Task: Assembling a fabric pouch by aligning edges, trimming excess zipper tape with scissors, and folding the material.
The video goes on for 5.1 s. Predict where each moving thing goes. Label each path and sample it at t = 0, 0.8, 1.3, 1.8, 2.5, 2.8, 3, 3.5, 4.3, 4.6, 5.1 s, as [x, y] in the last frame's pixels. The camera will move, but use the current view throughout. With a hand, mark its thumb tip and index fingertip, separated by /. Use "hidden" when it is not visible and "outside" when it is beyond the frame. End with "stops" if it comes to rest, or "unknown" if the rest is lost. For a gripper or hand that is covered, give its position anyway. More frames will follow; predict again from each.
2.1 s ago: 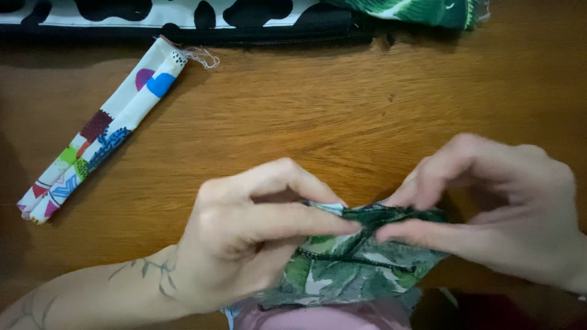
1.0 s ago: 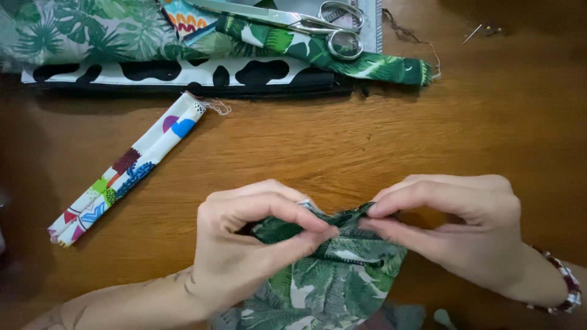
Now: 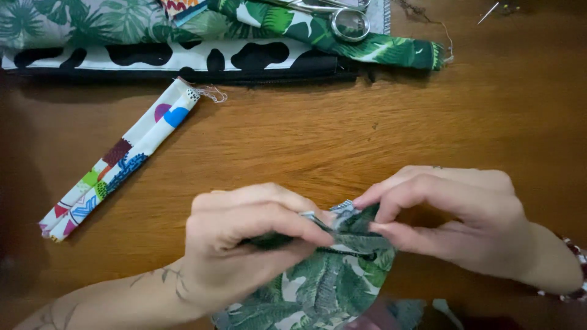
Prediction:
green leaf-print fabric pouch: [316, 280] [320, 274] [315, 272] [321, 278] [318, 274] [319, 275] [326, 274] [333, 272] [330, 279] [327, 285] [316, 285]
silver metal scissors: [301, 4] [301, 4] [301, 4] [301, 4] [301, 4] [301, 4] [301, 4] [301, 4] outside outside [375, 57]
left hand: [325, 241]/[327, 242] [339, 255]/[330, 233] [346, 292]/[345, 266] [344, 277]/[338, 254] [332, 259]/[301, 213] [333, 261]/[329, 207] [319, 243]/[330, 202] [322, 241]/[318, 198] [312, 214]/[278, 192] [315, 226]/[277, 203] [311, 229]/[266, 218]
right hand: [375, 236]/[381, 225] [385, 260]/[390, 238] [386, 286]/[389, 277] [380, 287]/[377, 263] [376, 262]/[376, 235] [373, 262]/[367, 241] [381, 253]/[376, 239] [381, 252]/[376, 232] [341, 27]/[339, 1] [343, 16]/outside [390, 145]/[436, 70]

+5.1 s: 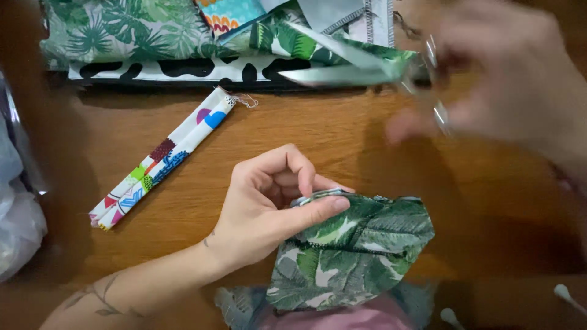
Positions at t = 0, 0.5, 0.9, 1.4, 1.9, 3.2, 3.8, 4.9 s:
green leaf-print fabric pouch: [349, 251] [338, 234] [342, 231] [341, 230] [342, 230] [343, 251] [347, 254] [383, 299]
silver metal scissors: [390, 71] [403, 187] [401, 191] [399, 191] [400, 191] [397, 191] [398, 196] [316, 9]
left hand: [342, 207]/[305, 199] [334, 195]/[276, 189] [332, 195]/[276, 183] [330, 192]/[273, 182] [336, 193]/[274, 183] [342, 204]/[276, 187] [350, 214]/[279, 188] [352, 302]/[356, 302]
right hand: [401, 144]/[437, 82] [426, 244]/[462, 168] [426, 246]/[460, 176] [421, 243]/[463, 183] [423, 242]/[466, 186] [414, 246]/[460, 189] [414, 246]/[465, 193] [359, 36]/[361, 27]

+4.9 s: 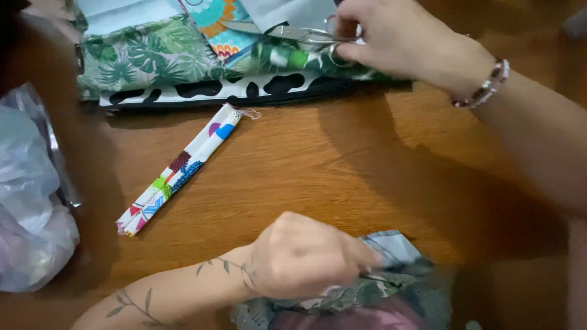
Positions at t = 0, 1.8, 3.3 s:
green leaf-print fabric pouch: [376, 270] [392, 284] [354, 215]
silver metal scissors: [301, 35] [350, 61] [350, 61]
left hand: [347, 271]/[354, 278] [366, 223]/[332, 248] [364, 214]/[363, 185]
right hand: [344, 54]/[345, 46] outside [378, 218]/[374, 200]

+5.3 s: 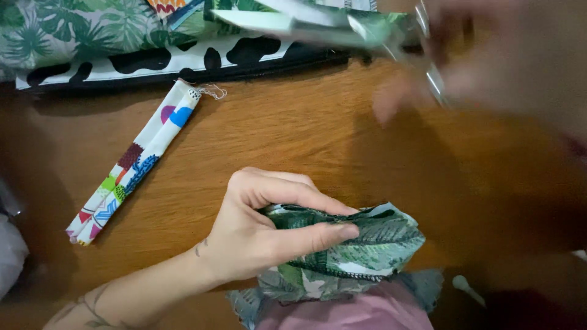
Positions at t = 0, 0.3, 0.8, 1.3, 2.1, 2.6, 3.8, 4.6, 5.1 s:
green leaf-print fabric pouch: [341, 254] [330, 250] [334, 248] [334, 248] [336, 249] [338, 252] outside [370, 223] [379, 264]
silver metal scissors: [376, 35] [407, 192] [408, 198] [406, 209] [409, 206] [441, 110] outside stops
left hand: [350, 235]/[350, 213] [343, 219]/[342, 203] [335, 223]/[343, 207] [349, 234]/[348, 221] [352, 245]/[345, 225] [349, 235]/[349, 201] outside [364, 122]/[357, 79] [314, 171]/[322, 147]
right hand: [403, 167]/[457, 99] [435, 258]/[455, 156] [436, 246]/[457, 166] [432, 253]/[451, 173] [431, 236]/[476, 181] [437, 182]/[493, 141] [323, 249]/[310, 146] outside [431, 195]/[430, 140]

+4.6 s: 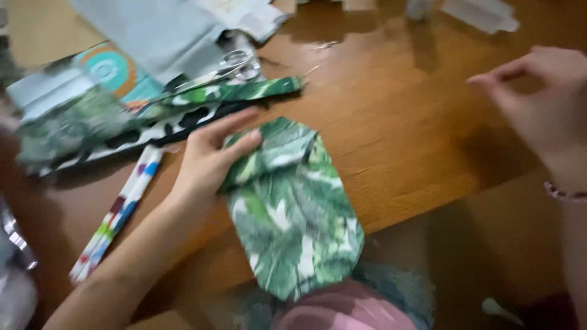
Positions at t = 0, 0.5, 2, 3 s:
green leaf-print fabric pouch: [292, 209] [295, 232] [299, 209] [257, 183]
left hand: [257, 136]/[256, 114] [229, 171]/[226, 153] [240, 223]/[219, 201] [245, 195]/[242, 190]
right hand: [477, 75]/[496, 80] [319, 174]/[307, 138] [306, 136]/[298, 132] [285, 176]/[275, 161]

